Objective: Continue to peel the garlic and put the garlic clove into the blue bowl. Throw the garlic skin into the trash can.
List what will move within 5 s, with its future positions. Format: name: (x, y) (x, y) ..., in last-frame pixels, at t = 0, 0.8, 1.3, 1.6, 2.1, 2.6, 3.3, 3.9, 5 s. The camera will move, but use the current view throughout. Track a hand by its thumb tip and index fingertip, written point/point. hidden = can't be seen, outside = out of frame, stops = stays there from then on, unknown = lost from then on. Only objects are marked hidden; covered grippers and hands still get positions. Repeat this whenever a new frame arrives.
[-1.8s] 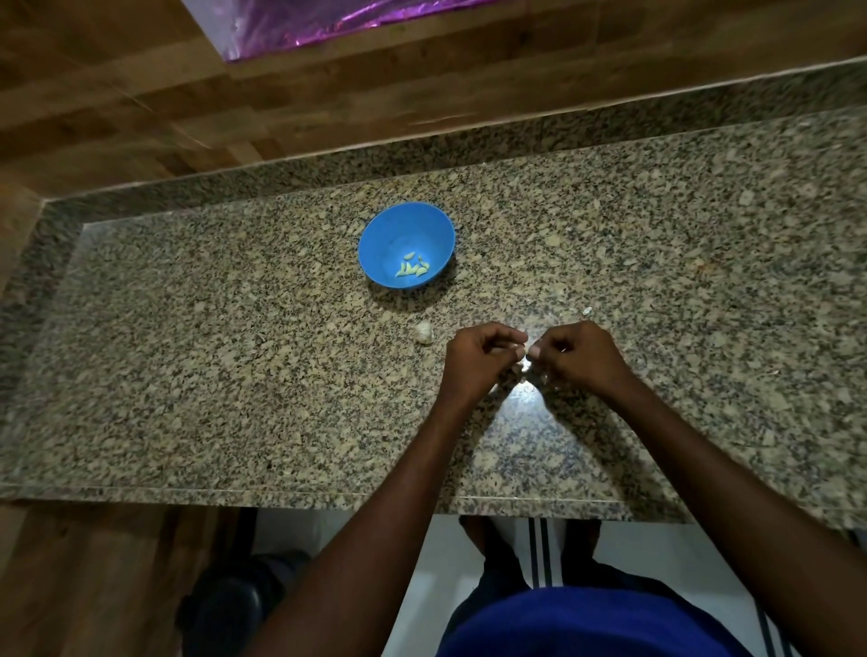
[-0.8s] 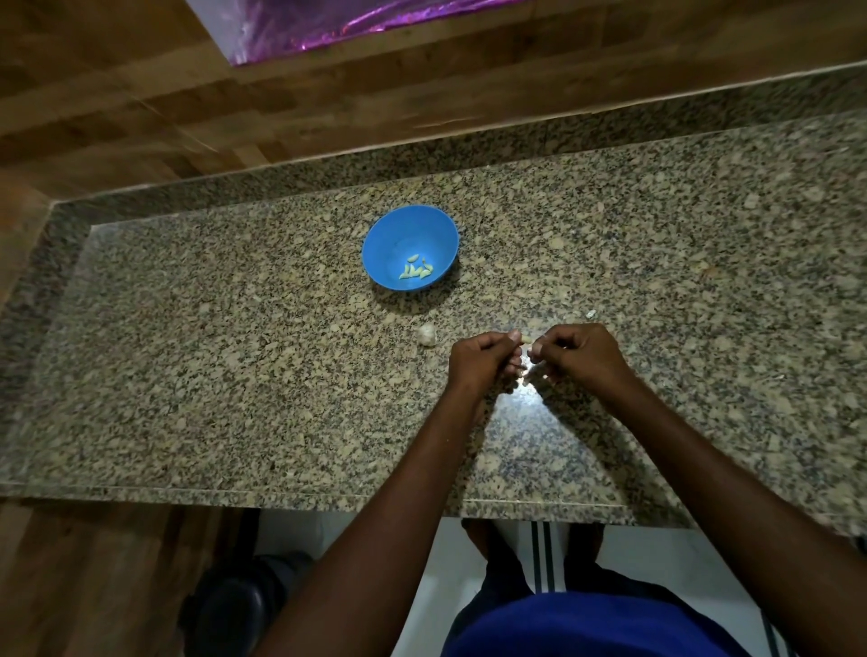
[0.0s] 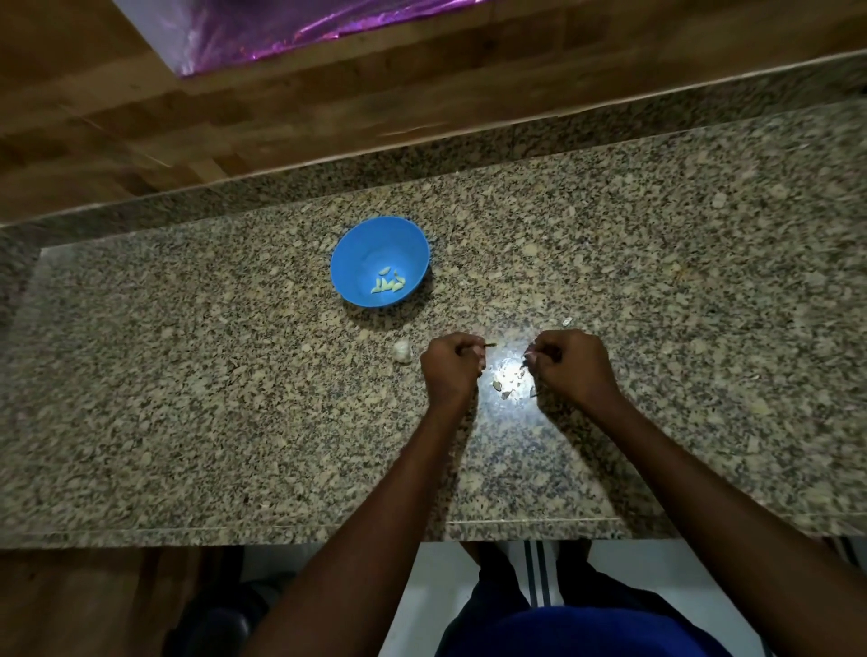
small garlic clove: (488, 344) (482, 324) (482, 324) (482, 324) (482, 324) (482, 324) (482, 324) (482, 324) hidden
bunch of papery garlic skins: (509, 386) (539, 388) (528, 389) (522, 389) (522, 391) (500, 394) (502, 394) (503, 394) outside
left hand: (469, 354)/(481, 350) (519, 390)/(528, 366) (501, 395)/(512, 384) (502, 405)/(497, 371) (495, 406)/(504, 407) (454, 424)/(466, 426) (430, 408)/(439, 413) (436, 450)/(444, 455) outside
right hand: (532, 357)/(530, 361) (568, 365)/(566, 369) (548, 386)/(540, 380) (550, 392)/(563, 384) (543, 392)/(539, 400) (529, 397)/(525, 405) (527, 409)/(521, 407) (511, 400)/(516, 408) outside

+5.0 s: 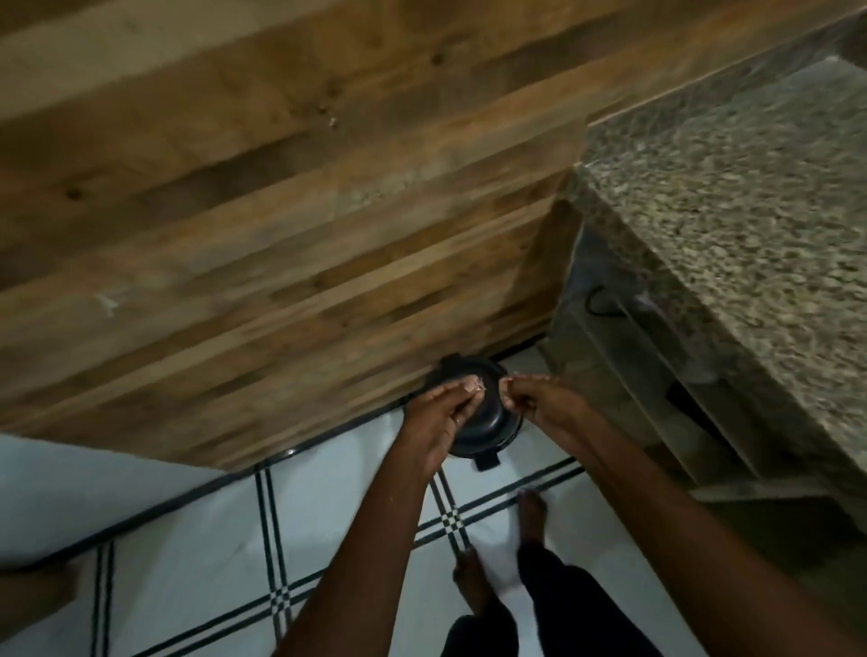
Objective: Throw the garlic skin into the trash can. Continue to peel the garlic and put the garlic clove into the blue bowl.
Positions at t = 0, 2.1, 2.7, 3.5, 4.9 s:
left hand: (472, 390)/(475, 382) (477, 393)/(477, 393) (464, 389)/(467, 387) outside outside
right hand: (503, 390)/(500, 388) (488, 380)/(482, 386) (491, 382)/(483, 387) outside outside

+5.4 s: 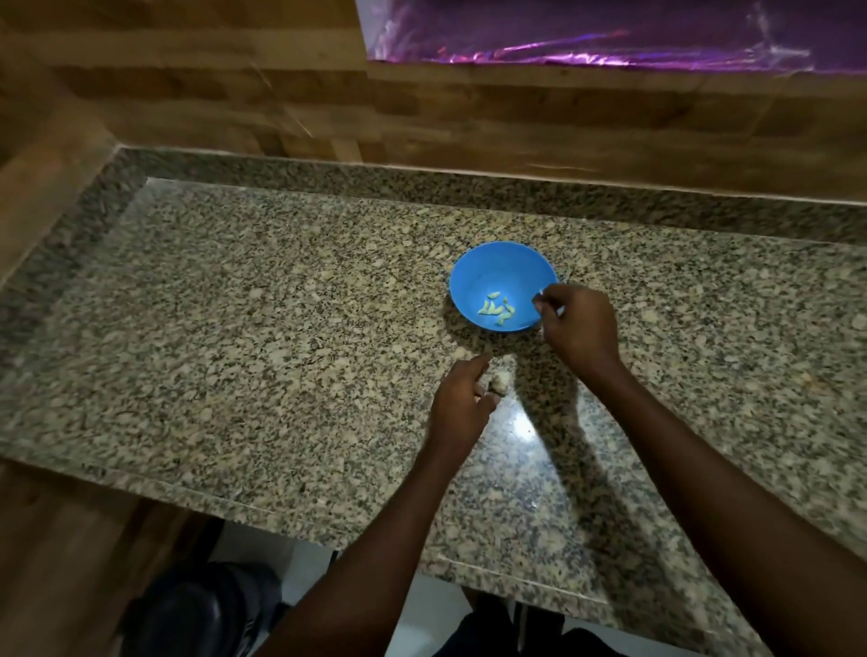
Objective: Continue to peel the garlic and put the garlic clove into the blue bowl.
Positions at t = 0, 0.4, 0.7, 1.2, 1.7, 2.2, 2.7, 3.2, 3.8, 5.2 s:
white garlic bulb: (499, 383) (531, 386) (570, 388) (617, 380) (562, 377) stops
small garlic clove: hidden hidden hidden (632, 387) (638, 404) hidden hidden hidden hidden (641, 418)
left hand: (490, 396)/(489, 356) (532, 397)/(533, 375) (565, 396)/(569, 381) (618, 386)/(614, 382) (573, 371)/(558, 365) (578, 444)/(586, 423) (571, 451)/(582, 429) (583, 457)/(590, 425) (590, 447)/(596, 429) (632, 417)/(625, 422)
right hand: (539, 304)/(539, 308) (555, 399)/(551, 397) (593, 398)/(590, 397) (639, 383)/(634, 395) (646, 424)/(644, 422) (639, 428)/(657, 424) (639, 414)/(636, 416) (663, 431)/(666, 431) (658, 434)/(661, 439) (658, 424)/(669, 442)

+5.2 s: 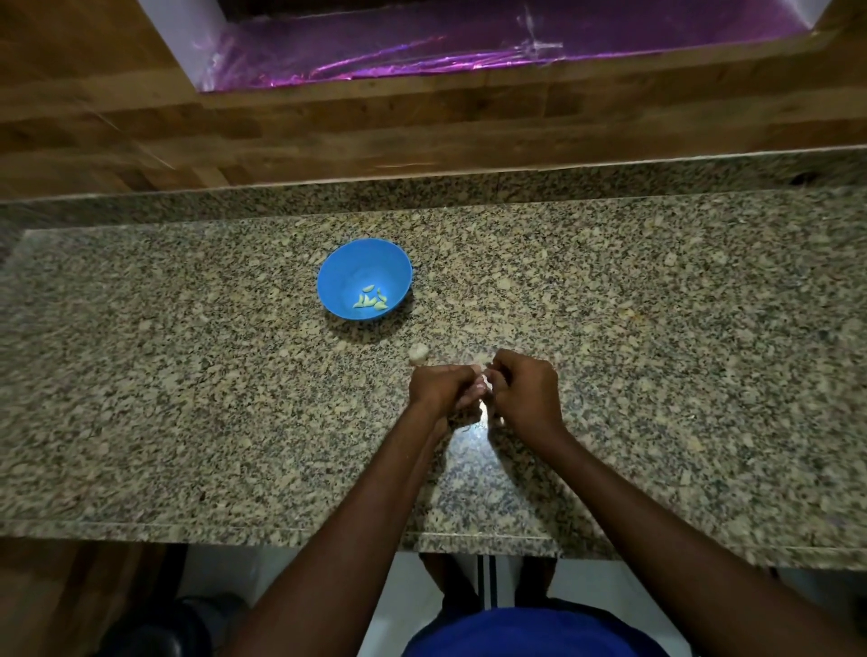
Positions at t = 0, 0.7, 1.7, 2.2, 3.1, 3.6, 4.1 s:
left hand: (479, 372)/(476, 378) (485, 374)/(478, 370) (479, 374)/(478, 366) (476, 372)/(478, 365) (484, 373)/(484, 375) (477, 368)/(472, 377) (474, 385)/(480, 398)
right hand: (495, 374)/(501, 386) (487, 375)/(489, 386) (488, 375)/(482, 375) (493, 379)/(486, 378) (485, 374)/(492, 392) (487, 372)/(492, 392) (493, 384)/(502, 397)

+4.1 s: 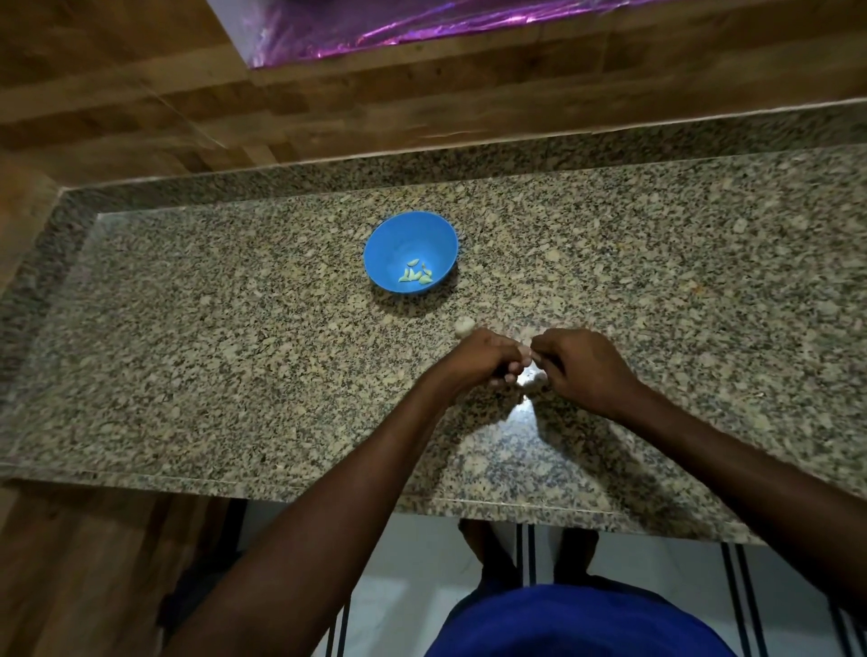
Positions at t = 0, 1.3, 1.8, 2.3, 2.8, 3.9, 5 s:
small garlic clove: (527, 352) (542, 336) (547, 338) (547, 346) (540, 350) (531, 351) (529, 358)
bunch of papery garlic skins: hidden hidden hidden hidden (519, 378) (519, 402) (519, 402)
left hand: (524, 358)/(530, 369) (535, 331)/(539, 352) (542, 342)/(546, 356) (534, 351)/(542, 365) (533, 350)/(530, 359) (521, 355)/(522, 346) (519, 362)/(521, 350)
right hand: (543, 357)/(552, 369) (546, 334)/(558, 356) (557, 338)/(568, 349) (555, 347)/(565, 351) (551, 346)/(556, 358) (531, 350)/(537, 374) (533, 362)/(539, 370)

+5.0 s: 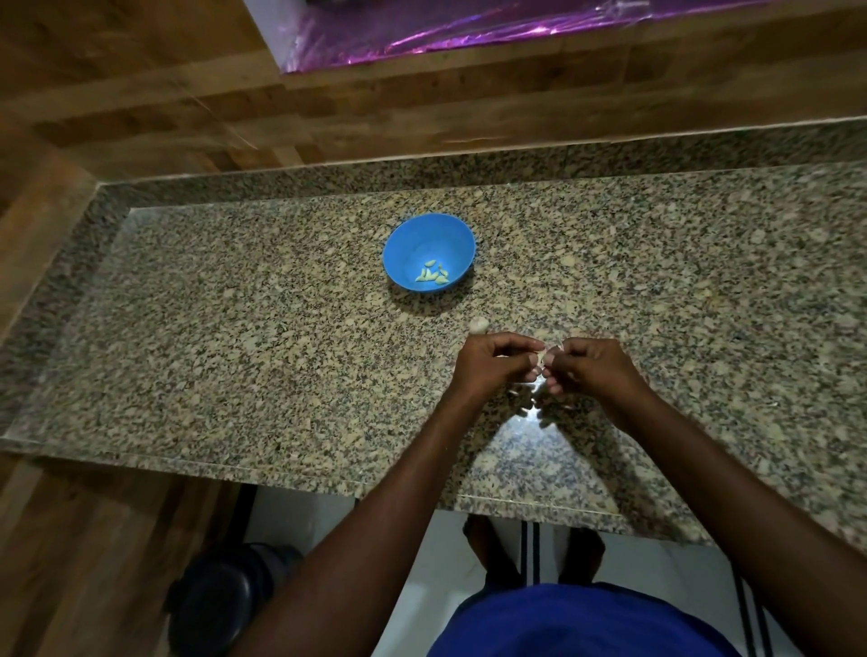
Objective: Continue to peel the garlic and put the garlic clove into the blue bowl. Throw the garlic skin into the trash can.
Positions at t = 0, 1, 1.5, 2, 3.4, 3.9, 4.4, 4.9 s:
bunch of papery garlic skins: (532, 409) (532, 409) (532, 409) (534, 398) outside outside (172, 649) (202, 625)
left hand: (532, 361)/(535, 350) (526, 357)/(533, 351) (498, 366)/(510, 363) (515, 422)/(520, 417) outside outside (184, 643)/(181, 641) (217, 627)/(207, 623)
right hand: (546, 362)/(551, 370) (558, 376)/(567, 370) (571, 368)/(563, 376) (570, 382)/(571, 385) outside outside (199, 607)/(212, 596) (228, 589)/(235, 577)

